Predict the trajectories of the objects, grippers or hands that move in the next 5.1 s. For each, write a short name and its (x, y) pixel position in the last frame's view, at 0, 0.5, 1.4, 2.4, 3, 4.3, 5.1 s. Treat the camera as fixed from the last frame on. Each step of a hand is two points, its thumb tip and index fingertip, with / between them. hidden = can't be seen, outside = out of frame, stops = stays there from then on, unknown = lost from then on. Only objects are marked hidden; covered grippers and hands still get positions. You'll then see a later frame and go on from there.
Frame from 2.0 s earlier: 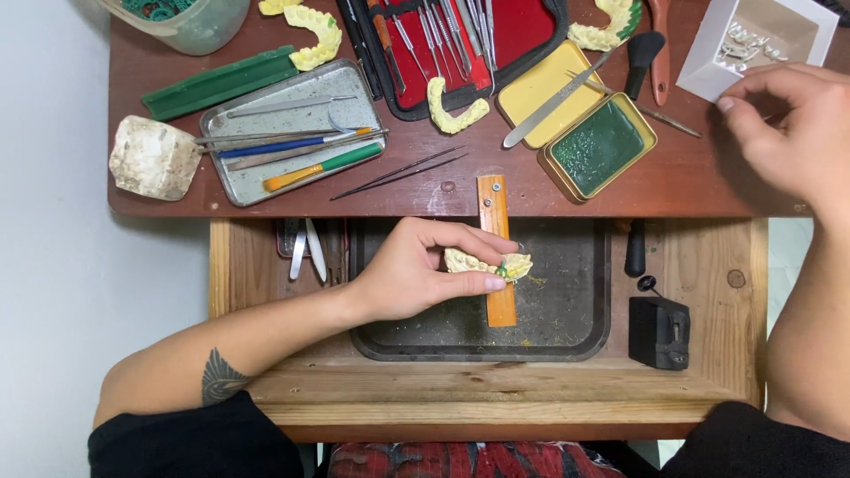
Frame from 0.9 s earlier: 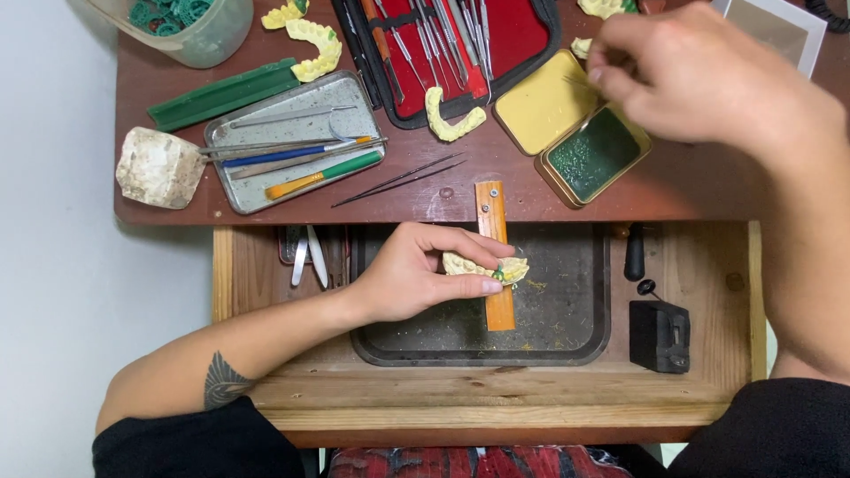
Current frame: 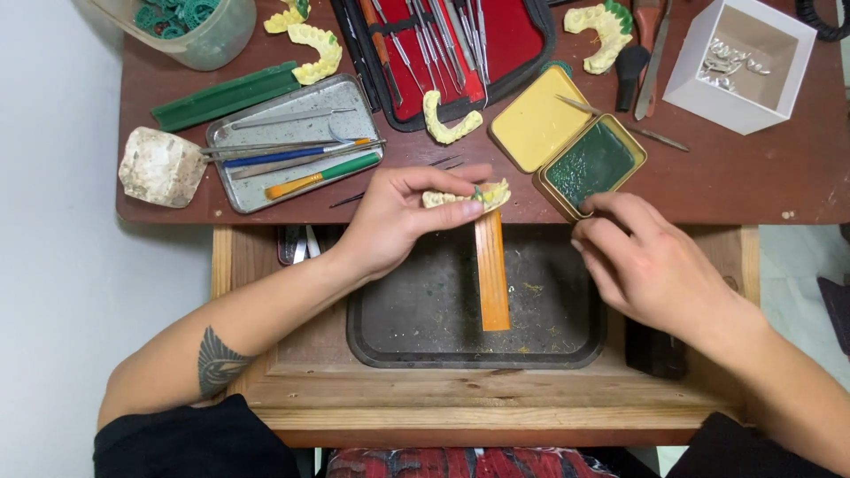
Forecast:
yellow dental model with green wax: (467, 198) (480, 171) (493, 169) (533, 226) (556, 247) (546, 235) (553, 226)
gold hinged tin of green wax: (591, 166) (591, 180) (591, 180) (581, 183) (586, 179) (581, 180) (582, 172)
thin metal needle file: (622, 123) (616, 128) (640, 100) (643, 85) stops
left hand: (477, 212)/(481, 191) (494, 183)/(492, 161) (505, 179)/(504, 160) (552, 249)/(552, 227) (572, 271)/(573, 226) (536, 240)/(538, 237) (549, 233)/(543, 232)
right hand: (583, 246)/(584, 231) (661, 121)/(663, 125) (646, 116)/(649, 120) (660, 161)/(657, 162) (579, 276)/(573, 271) (618, 207)/(618, 200) (572, 210)/(565, 202)

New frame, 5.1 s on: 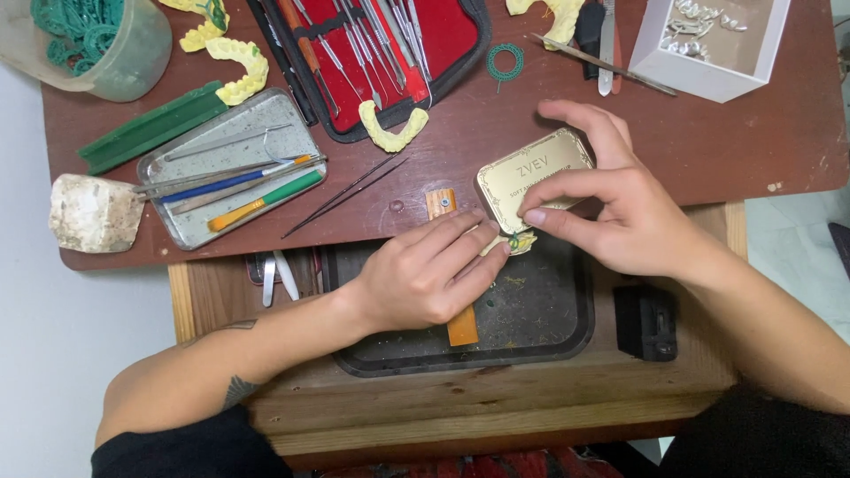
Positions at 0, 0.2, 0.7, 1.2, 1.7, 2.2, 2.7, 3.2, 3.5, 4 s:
gold hinged tin of green wax: (537, 179) (533, 179) (535, 178) (535, 179) (534, 179) (535, 178) (543, 187) (547, 190) stops
right hand: (533, 218)/(524, 211) (525, 219)/(515, 210) (525, 218)/(520, 210) (529, 216)/(520, 206) (521, 262)/(522, 240) (531, 255)/(532, 199) (548, 218)/(530, 192) (547, 225)/(535, 197) (546, 229)/(535, 198) (540, 239)/(518, 204)

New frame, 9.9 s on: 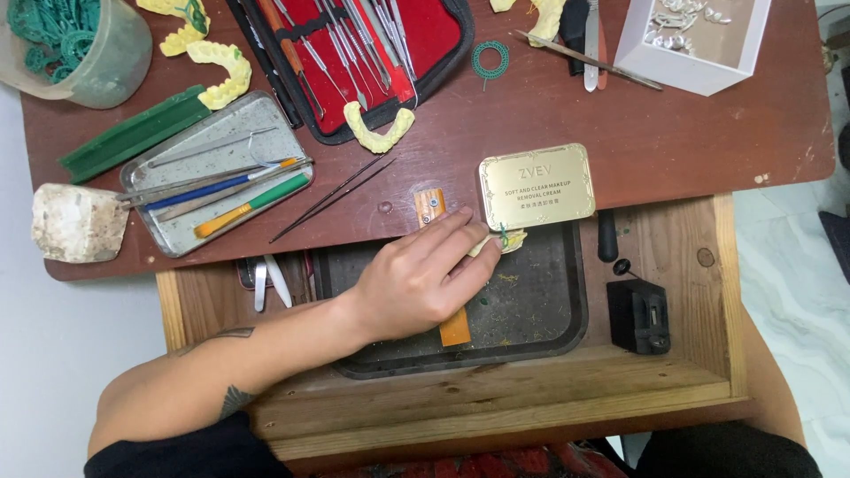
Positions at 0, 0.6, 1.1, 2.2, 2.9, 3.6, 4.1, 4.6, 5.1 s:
right hand: (753, 169)/(766, 169) (708, 250)/(726, 249) unknown

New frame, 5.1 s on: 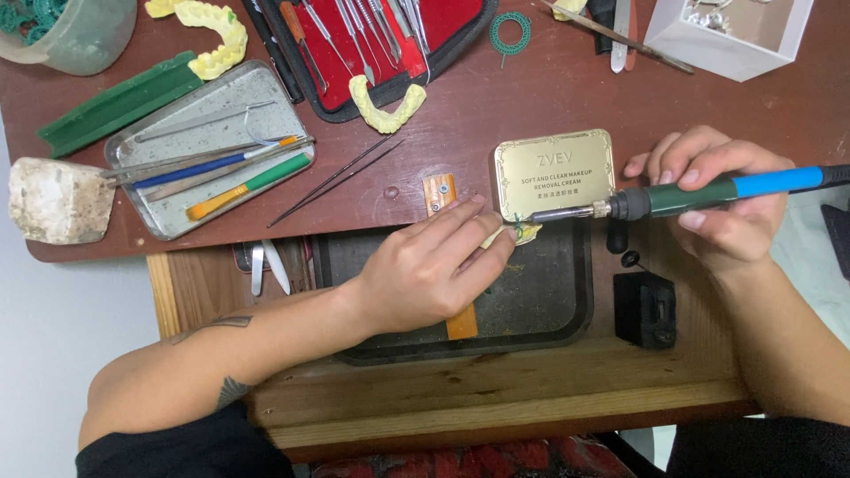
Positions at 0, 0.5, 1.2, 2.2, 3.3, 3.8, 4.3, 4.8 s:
right hand: (682, 216)/(686, 186) (683, 214)/(687, 185) (683, 215)/(687, 185) (694, 211)/(696, 179) (702, 204)/(708, 171) stops

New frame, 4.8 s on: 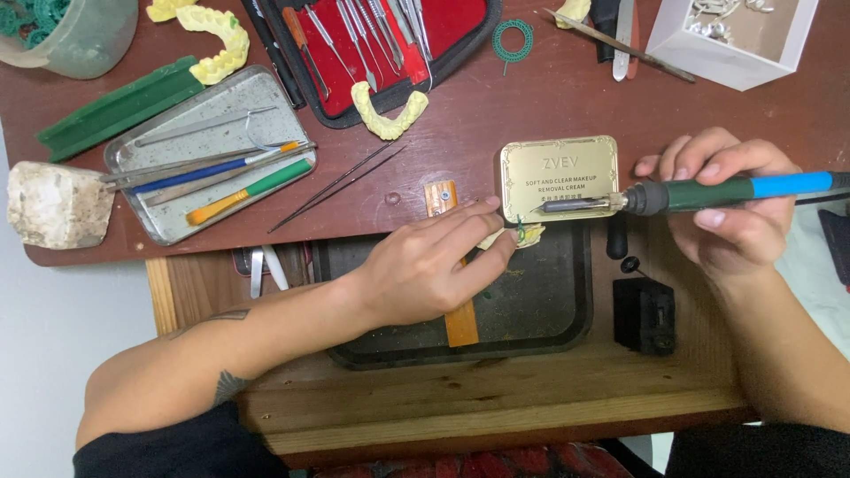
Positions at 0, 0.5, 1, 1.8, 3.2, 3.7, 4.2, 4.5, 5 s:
right hand: (702, 217)/(709, 183) (694, 221)/(699, 188) (695, 221)/(698, 188) (644, 155)/(662, 118) (645, 186)/(653, 148) (645, 187)/(652, 149) (679, 195)/(682, 155) (700, 200)/(699, 167) (701, 214)/(698, 183)

